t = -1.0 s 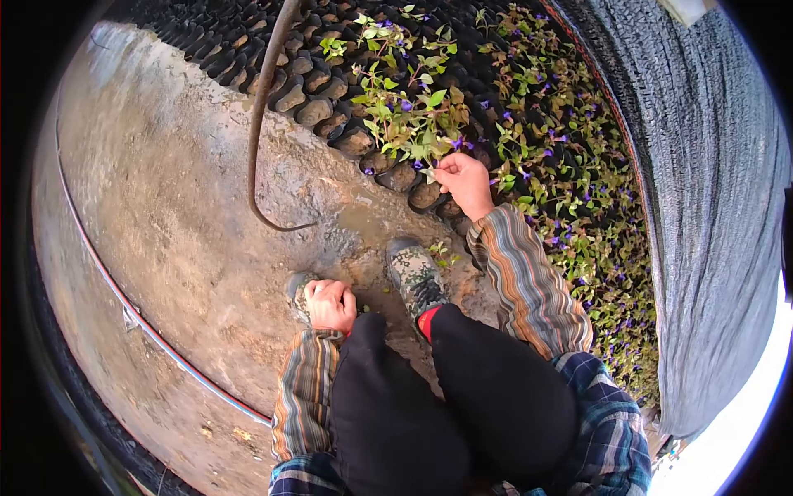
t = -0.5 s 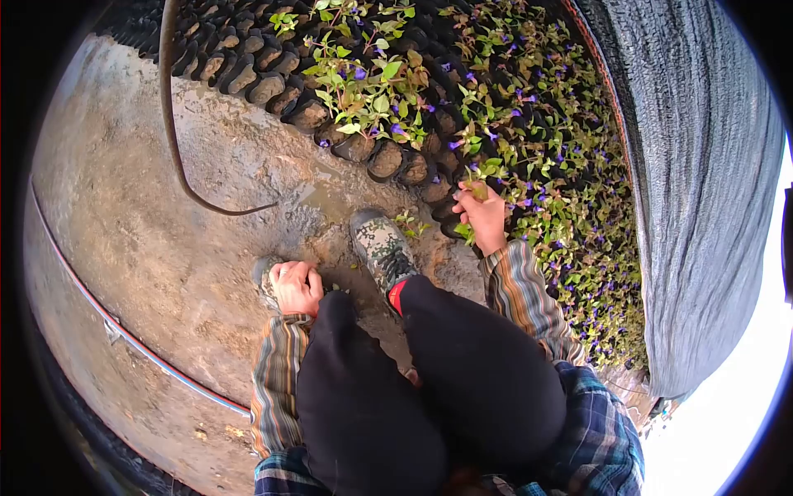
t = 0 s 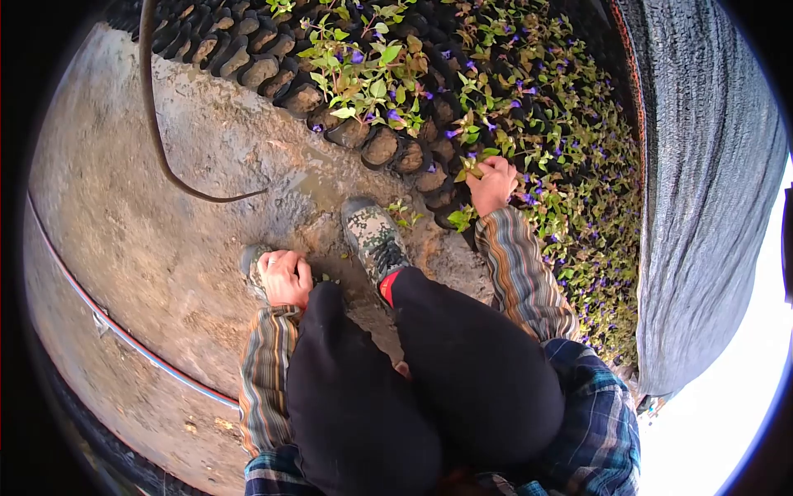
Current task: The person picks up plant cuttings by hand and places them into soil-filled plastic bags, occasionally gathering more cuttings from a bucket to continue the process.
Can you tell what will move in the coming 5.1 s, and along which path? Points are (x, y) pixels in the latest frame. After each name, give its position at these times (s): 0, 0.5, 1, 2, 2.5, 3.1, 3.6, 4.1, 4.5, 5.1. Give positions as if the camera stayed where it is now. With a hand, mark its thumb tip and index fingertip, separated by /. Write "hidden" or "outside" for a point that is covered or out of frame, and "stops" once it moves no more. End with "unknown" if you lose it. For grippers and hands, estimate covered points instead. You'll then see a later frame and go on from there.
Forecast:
small cutting with yellow-green leaves: (470, 170) (474, 168) (472, 159) (470, 141) (462, 141) (448, 144) hidden hidden hidden hidden
leafy cutting with reddish stem: hidden hidden hidden hidden hidden (381, 95) (377, 95) (395, 93) (433, 104) (429, 176)
right hand: (467, 177)/(476, 170) (469, 174)/(476, 171) (434, 139)/(441, 132) (474, 146)/(474, 144) (460, 147)/(464, 144) (440, 153)/(459, 131) (376, 119)/(369, 114) (398, 85)/(395, 88) (435, 116)/(431, 113) (440, 181)/(443, 182)

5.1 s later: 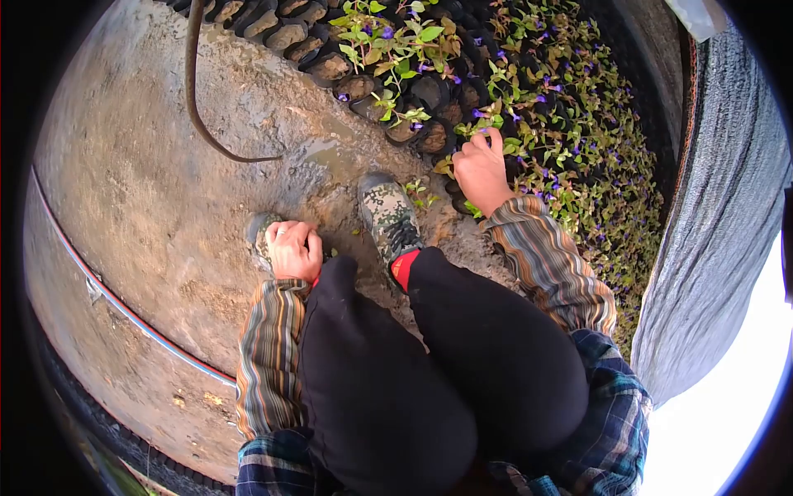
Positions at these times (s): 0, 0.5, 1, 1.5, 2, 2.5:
green cutting with purple flower: (410, 119) (395, 110) (485, 179) (466, 182) (479, 185) hidden
right hand: (463, 166)/(465, 166) (396, 123)/(404, 112) (496, 185)/(499, 184) (466, 190)/(469, 189) (456, 119)/(458, 119) (433, 88)/(435, 87)

